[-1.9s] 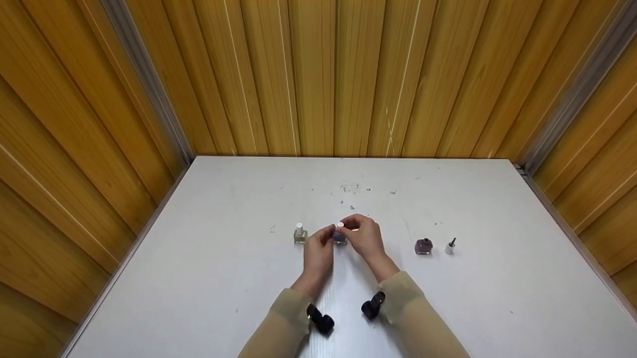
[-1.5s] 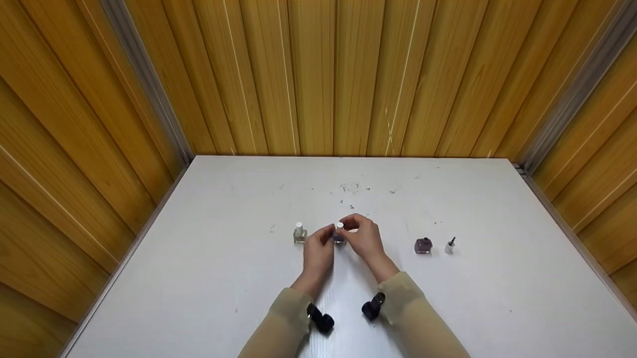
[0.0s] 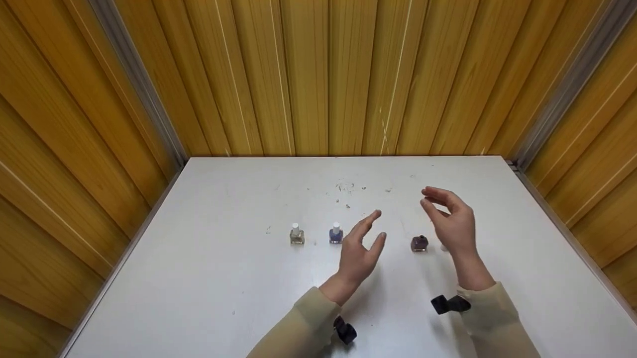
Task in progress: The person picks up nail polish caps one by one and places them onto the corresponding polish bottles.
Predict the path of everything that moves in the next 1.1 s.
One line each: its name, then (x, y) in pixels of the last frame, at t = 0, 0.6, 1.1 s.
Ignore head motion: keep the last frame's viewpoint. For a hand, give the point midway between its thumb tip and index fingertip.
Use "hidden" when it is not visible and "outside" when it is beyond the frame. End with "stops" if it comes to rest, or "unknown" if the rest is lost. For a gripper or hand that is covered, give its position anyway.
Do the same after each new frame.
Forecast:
left hand: (387, 225) (410, 239) (420, 245)
right hand: (430, 197) (470, 227) (457, 246)

